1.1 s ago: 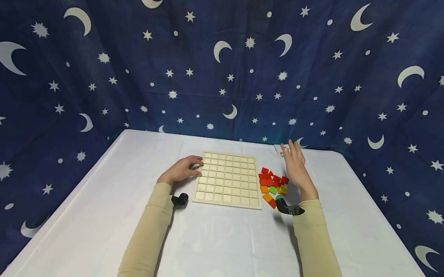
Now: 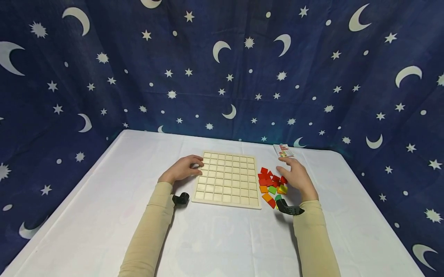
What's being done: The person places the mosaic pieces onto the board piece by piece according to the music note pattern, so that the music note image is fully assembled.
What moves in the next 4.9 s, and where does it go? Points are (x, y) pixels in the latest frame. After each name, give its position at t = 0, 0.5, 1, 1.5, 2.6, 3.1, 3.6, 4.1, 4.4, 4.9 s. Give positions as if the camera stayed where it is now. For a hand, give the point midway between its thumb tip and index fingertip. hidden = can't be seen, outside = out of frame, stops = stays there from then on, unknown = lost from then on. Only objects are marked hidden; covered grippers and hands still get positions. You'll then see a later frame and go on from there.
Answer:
red square tile: (264, 171) (264, 171) (264, 169) (263, 168) (254, 160) (238, 160) (233, 160) (229, 157) stops
right hand: (281, 163) (270, 170) (266, 170) (265, 169) (254, 162) (237, 161) (233, 161) (228, 158) stops

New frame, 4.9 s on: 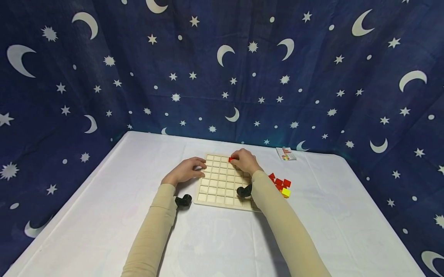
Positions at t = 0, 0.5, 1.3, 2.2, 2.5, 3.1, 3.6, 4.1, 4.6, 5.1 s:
red triangle tile: (272, 176) (272, 176) (272, 176) (272, 176) (271, 174) (270, 171) (267, 167) (243, 159) (238, 160) (238, 160)
right hand: (232, 161) (231, 160) (246, 157) (275, 176) (273, 174) (272, 173) (267, 168) (243, 161) (239, 161) (238, 160)

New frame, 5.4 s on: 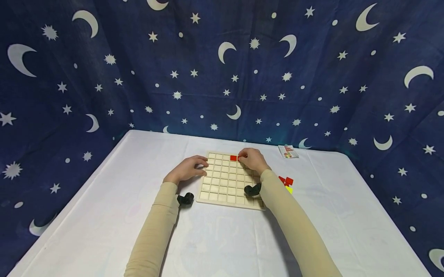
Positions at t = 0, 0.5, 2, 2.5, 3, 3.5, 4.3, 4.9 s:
red square tile: (289, 181) hidden (290, 175) (266, 162) (238, 161) (233, 163) stops
right hand: (241, 158) (263, 159) (291, 177) (267, 164) (240, 162) (234, 164) (260, 162) (281, 175)

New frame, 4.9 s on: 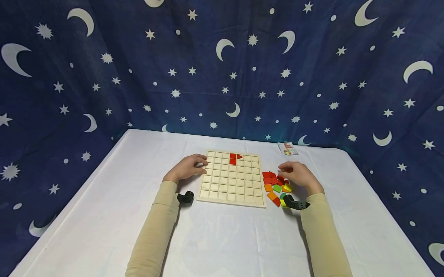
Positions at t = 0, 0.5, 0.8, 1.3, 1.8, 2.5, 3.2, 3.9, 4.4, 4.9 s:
red square tile: (280, 177) (281, 174) (282, 172) (282, 171) (282, 170) (253, 156) (241, 161) stops
right hand: (280, 173) (282, 176) (282, 174) (282, 172) (283, 172) (253, 158) (242, 162) (241, 163) (250, 159) (280, 166)

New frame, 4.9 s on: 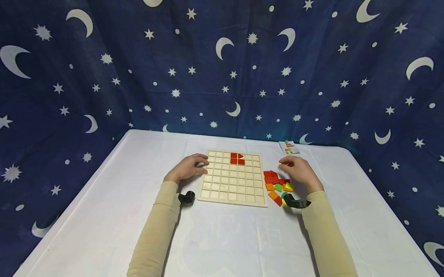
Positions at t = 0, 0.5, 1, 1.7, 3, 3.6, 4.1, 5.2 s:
red triangle tile: (275, 176) (275, 176) (278, 174) (277, 171) (251, 157) (243, 159) stops
right hand: (281, 165) (283, 177) (278, 177) (277, 174) (250, 161) (245, 159) (244, 159) (272, 167)

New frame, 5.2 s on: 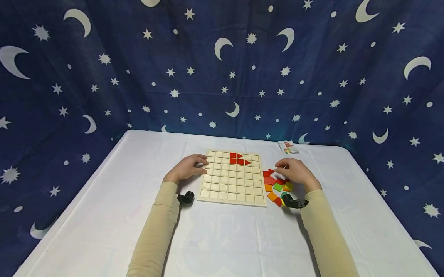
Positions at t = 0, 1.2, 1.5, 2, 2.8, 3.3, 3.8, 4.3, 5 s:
red square tile: (268, 181) (271, 177) (272, 174) (269, 168) (234, 167) stops
right hand: (278, 169) (274, 179) (275, 175) (269, 171) (235, 169) (234, 168) (246, 165) (278, 171) (276, 181)

